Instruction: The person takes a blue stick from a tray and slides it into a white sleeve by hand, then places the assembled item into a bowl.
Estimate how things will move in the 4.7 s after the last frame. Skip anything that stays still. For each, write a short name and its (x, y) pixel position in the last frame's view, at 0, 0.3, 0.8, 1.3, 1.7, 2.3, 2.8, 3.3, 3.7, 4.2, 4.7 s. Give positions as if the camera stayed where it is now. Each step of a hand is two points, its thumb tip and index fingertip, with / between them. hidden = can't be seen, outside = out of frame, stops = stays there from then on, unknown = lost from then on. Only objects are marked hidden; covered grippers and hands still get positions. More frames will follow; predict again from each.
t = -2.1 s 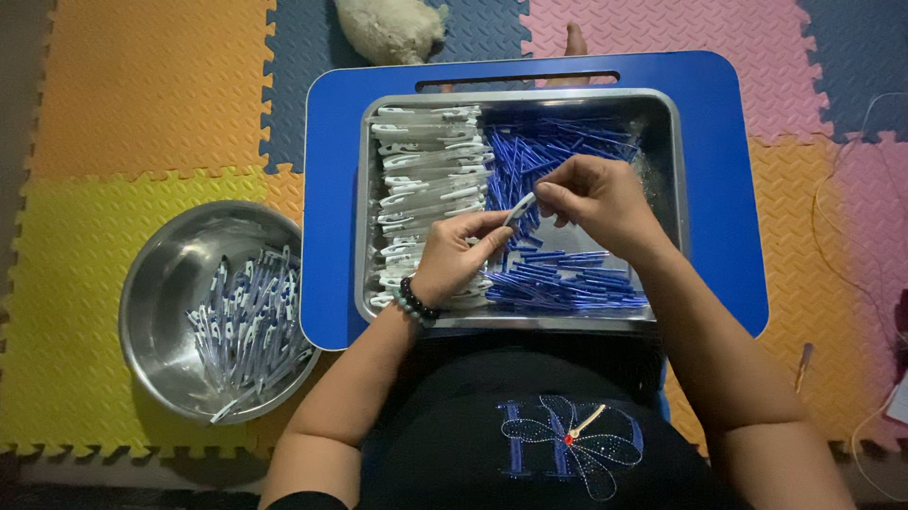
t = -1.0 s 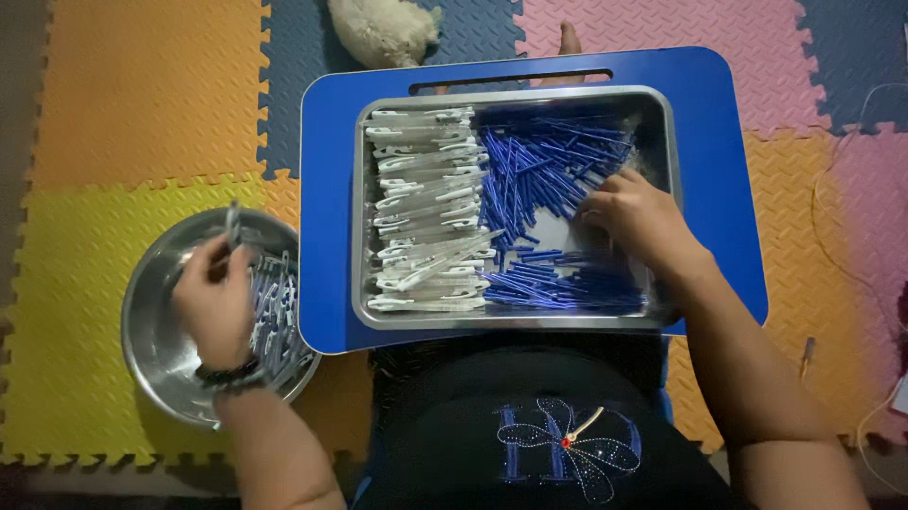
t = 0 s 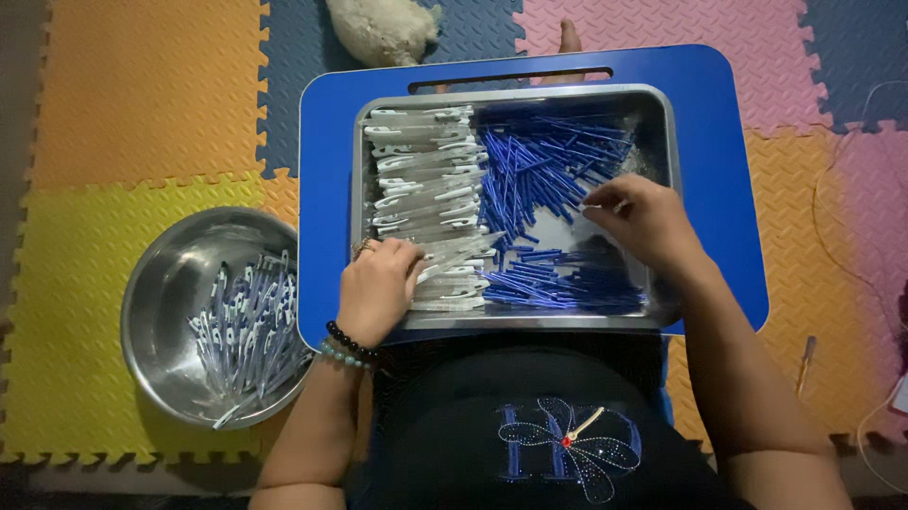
white pen sleeve: (451, 258) (438, 234) (514, 246) (516, 246) (494, 218) (500, 225) (507, 236) (493, 225) stops
bunch of blue sticks: (560, 280) (560, 280) (560, 280) (560, 280) (560, 280) (560, 280) (560, 280) (543, 283) (549, 241) (577, 234) (577, 234)
left hand: (423, 264)/(422, 258) (449, 240)/(445, 221) (522, 252)/(523, 237) (525, 252)/(528, 235) (502, 222)/(501, 202) (502, 232)/(499, 202) (512, 240)/(512, 206) (500, 228)/(491, 195) (496, 225)/(486, 192) stops
right hand: (591, 214)/(590, 203) (582, 202)/(579, 187) (526, 237)/(527, 220) (528, 242)/(530, 237) (540, 180)/(539, 176) (531, 202)/(537, 193) (532, 171)/(532, 156) (536, 292)/(520, 266) (542, 257)/(548, 238) (601, 205)/(600, 198) (518, 266)/(516, 264)

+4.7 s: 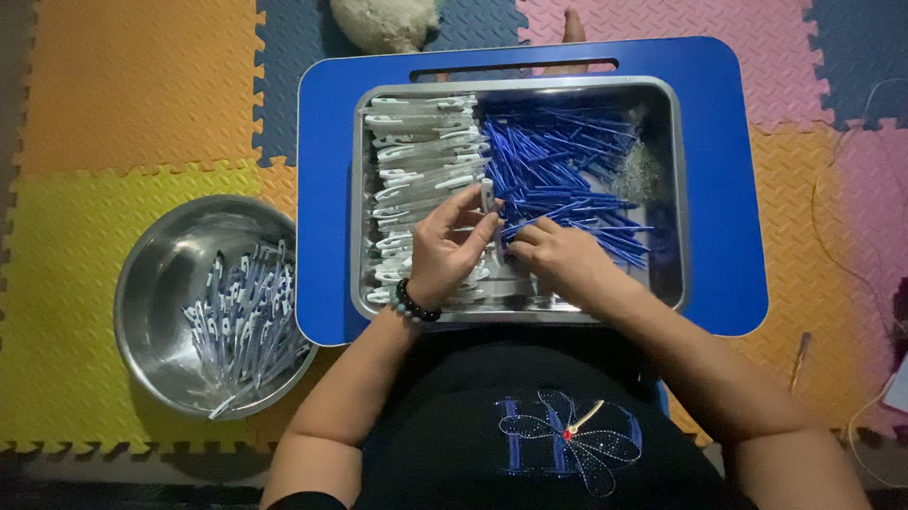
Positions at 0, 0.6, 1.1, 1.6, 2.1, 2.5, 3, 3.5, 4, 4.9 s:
white pen sleeve: (491, 217) (494, 222) (503, 229) (507, 230) (513, 232) (513, 230) (515, 220) (517, 219) (515, 220) hidden
thin blue stick: hidden hidden (555, 253) (549, 230) (539, 198) (532, 194) (531, 191) hidden hidden hidden
left hand: (496, 219)/(489, 185) (493, 214)/(488, 180) (508, 226)/(504, 190) (513, 233)/(518, 197) (515, 238)/(523, 205) (515, 236)/(523, 205) (517, 234)/(521, 207) (514, 233)/(519, 217) (513, 238)/(518, 221) (261, 246)/(250, 234)
right hand: (519, 259)/(518, 257) (557, 252)/(552, 240) (548, 231)/(544, 203) (555, 200)/(546, 190) (556, 181)/(549, 166) (545, 176)/(539, 164) (543, 173)/(537, 166) (542, 179)/(538, 181) (542, 182)/(532, 181) (505, 166)/(501, 156)

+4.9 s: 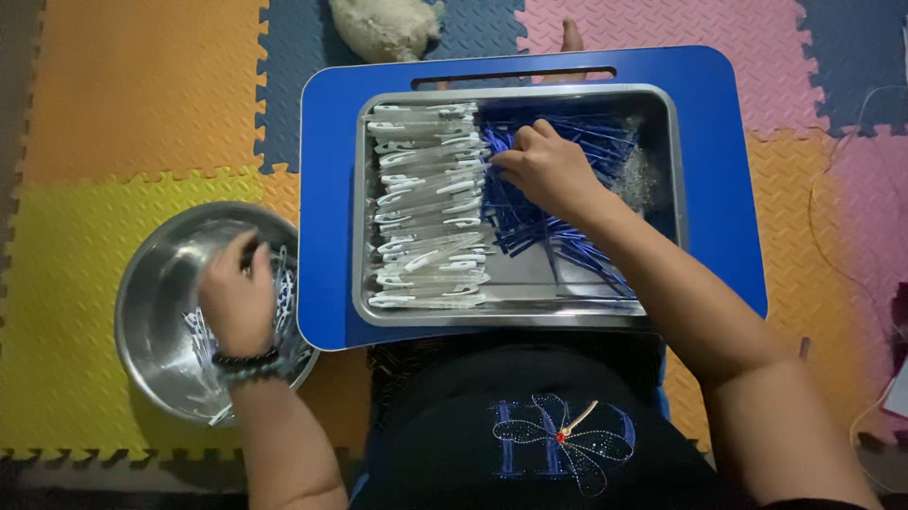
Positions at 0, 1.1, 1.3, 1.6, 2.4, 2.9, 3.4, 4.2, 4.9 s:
white pen sleeve: hidden (465, 225) (519, 239) (525, 244) (518, 249) (523, 257) (521, 256) (525, 257) (512, 239)
thin blue stick: hidden hidden hidden hidden hidden (566, 198) (573, 166) (575, 162) hidden
left hand: (264, 251)/(254, 239) (482, 241)/(476, 218) (528, 249)/(527, 233) (529, 251)/(530, 235) (519, 241)/(521, 206) (521, 242)/(530, 205) (513, 237)/(521, 200) (517, 241)/(525, 203) (504, 229)/(507, 190)
right hand: (505, 173)/(501, 162) (548, 174)/(546, 165) (538, 210)/(538, 195) (532, 227)/(532, 212) (547, 239)/(548, 212) (567, 190)/(568, 144) (575, 175)/(588, 130) (572, 162)/(590, 119) (545, 184)/(539, 180)

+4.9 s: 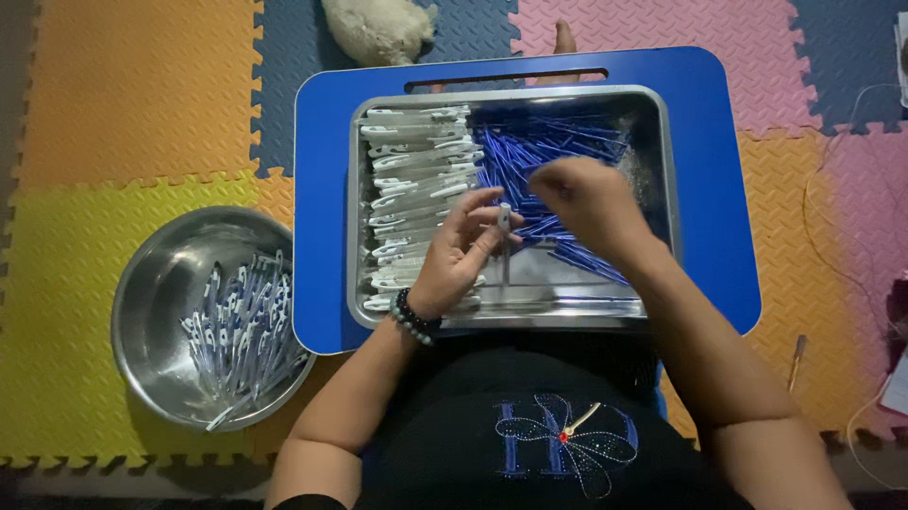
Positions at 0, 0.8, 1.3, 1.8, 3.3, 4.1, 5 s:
left hand: (498, 229)/(499, 190) (506, 232)/(508, 192) (515, 241)/(524, 203) (510, 240)/(520, 213) (512, 243)/(522, 232) (431, 225)/(437, 197) (380, 220)/(387, 206)
right hand: (538, 184)/(531, 179) (542, 210)/(535, 197) (543, 198)/(542, 170) (531, 203)/(522, 193) (545, 191)/(545, 196) (598, 164)/(589, 152) (609, 185)/(609, 178)

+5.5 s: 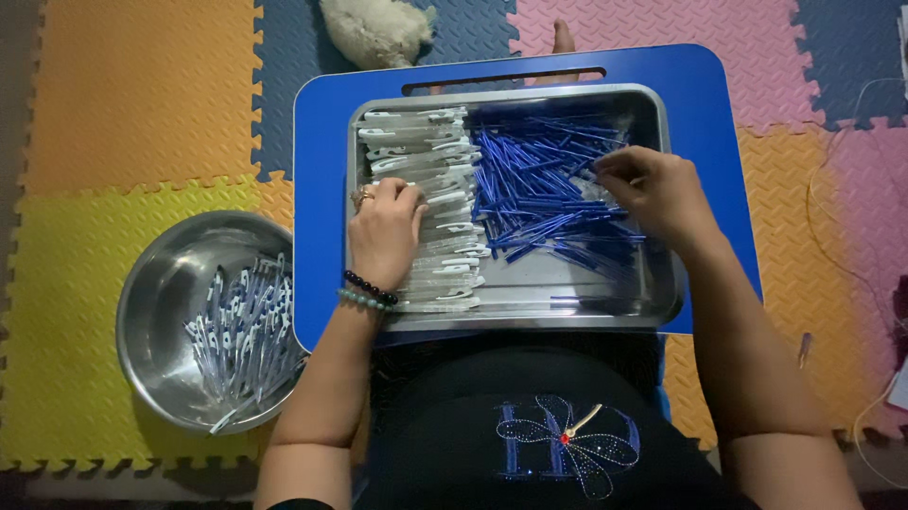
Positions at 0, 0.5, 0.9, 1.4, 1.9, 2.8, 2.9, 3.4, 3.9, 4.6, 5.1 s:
white pen sleeve: hidden hidden (423, 198) (479, 212) (511, 231) (496, 227) (499, 231) (514, 241) (383, 296) (363, 308) (418, 254)
left hand: (423, 209)/(419, 199) (388, 216)/(392, 205) (401, 205)/(398, 198) (488, 228)/(475, 201) (520, 237)/(519, 214) (499, 233)/(499, 204) (502, 237)/(502, 208) (520, 248)/(523, 217) (389, 298)/(376, 265) (353, 302)/(341, 269) (416, 246)/(409, 209)
right hand: (602, 181)/(596, 164) (616, 160)/(609, 147) (603, 192)/(604, 183) (588, 189)/(584, 177) (542, 215)/(537, 210) (555, 236)/(557, 233) (569, 220)/(568, 218) (605, 207)/(594, 198) (370, 245)/(359, 232) (444, 280)/(447, 281) (496, 246)/(490, 239)

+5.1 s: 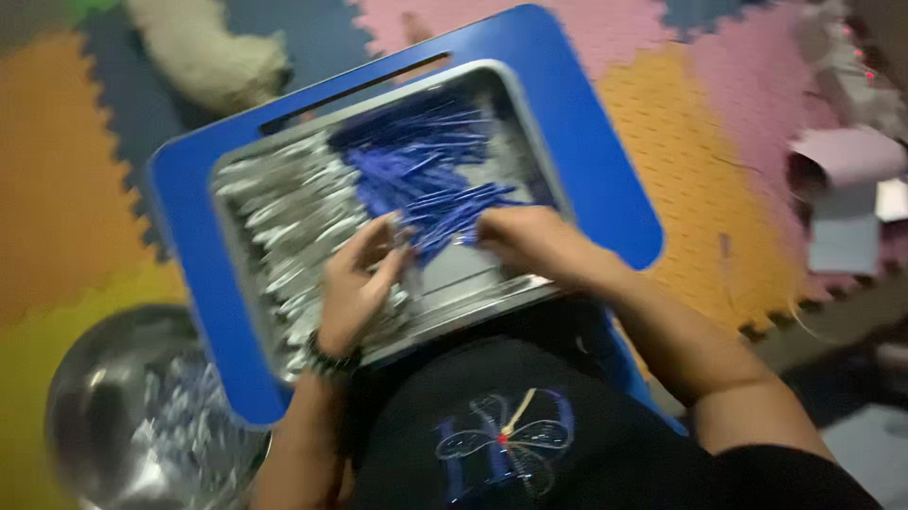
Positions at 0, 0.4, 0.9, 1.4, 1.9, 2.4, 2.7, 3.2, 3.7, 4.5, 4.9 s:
white pen sleeve: (406, 258) (473, 231) (485, 227) (489, 230) (498, 241) (499, 242) (499, 240) (500, 236) (502, 228) (509, 221) (510, 221)
thin blue stick: hidden hidden hidden hidden (535, 186) (518, 193) (518, 195) (516, 205) (519, 196) hidden hidden
left hand: (404, 249)/(395, 212) (475, 224)/(471, 187) (486, 215)/(483, 179) (495, 223)/(488, 186) (510, 243)/(510, 210) (508, 241)/(508, 204) (506, 241)/(510, 208) (505, 240)/(510, 209) (506, 234)/(511, 207) (504, 237)/(511, 219) (504, 239)/(513, 223)
right hand: (486, 246)/(480, 239) (552, 241)/(547, 227) (547, 235)/(543, 225) (536, 237)/(540, 236) (525, 202)/(532, 152) (522, 187)/(523, 160) (525, 183)/(529, 167) (521, 189)/(523, 178) (522, 187)/(521, 181) (531, 175)/(538, 184) (531, 178)/(543, 191)

